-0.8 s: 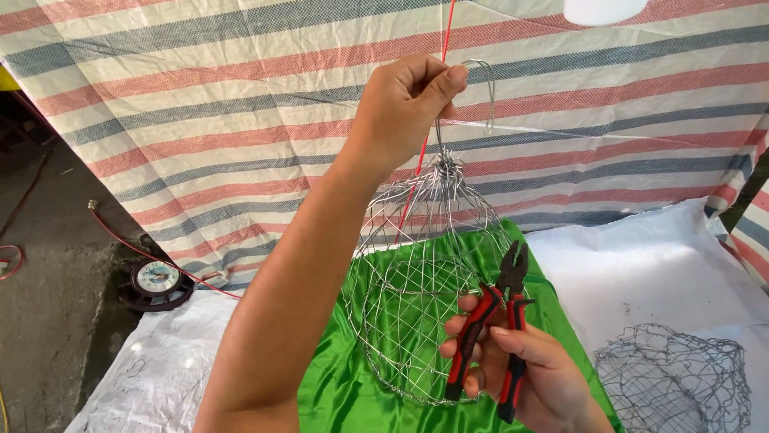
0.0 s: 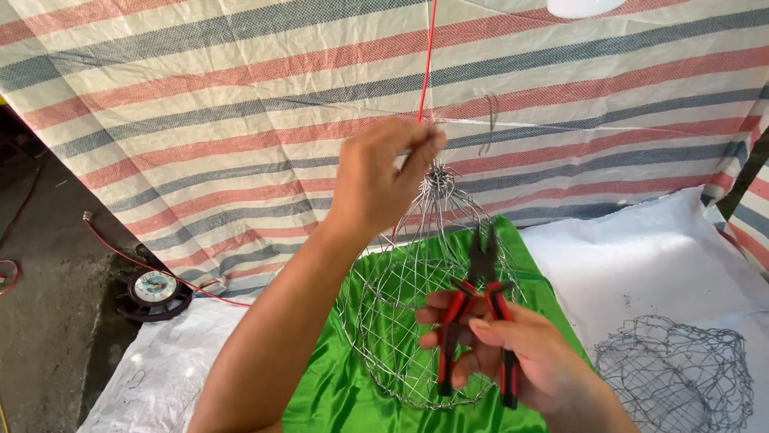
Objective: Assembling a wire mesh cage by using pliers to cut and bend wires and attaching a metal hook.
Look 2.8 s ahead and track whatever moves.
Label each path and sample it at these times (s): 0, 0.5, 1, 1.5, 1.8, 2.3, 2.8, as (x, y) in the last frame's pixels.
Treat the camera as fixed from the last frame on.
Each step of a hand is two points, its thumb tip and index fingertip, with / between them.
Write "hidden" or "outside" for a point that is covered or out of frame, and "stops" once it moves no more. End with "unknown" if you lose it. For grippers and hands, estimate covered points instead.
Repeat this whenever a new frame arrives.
wire mesh cage with hook: (428, 286) (422, 282) (414, 275) (414, 276) (409, 277) stops
red and black pliers: (481, 301) (443, 238) (439, 219) (442, 224) (431, 223) (418, 228) (420, 214)
left hand: (437, 143)/(440, 142) (432, 104)/(445, 118) (442, 119)/(449, 142) (451, 119)/(466, 134) (447, 108)/(461, 118) (443, 105)/(452, 118) (446, 109)/(456, 123)
right hand: (465, 323)/(430, 300) (443, 245)/(402, 229) (442, 227)/(397, 215) (437, 225)/(417, 218) (430, 233)/(393, 213) (416, 239)/(382, 218) (419, 222)/(388, 202)

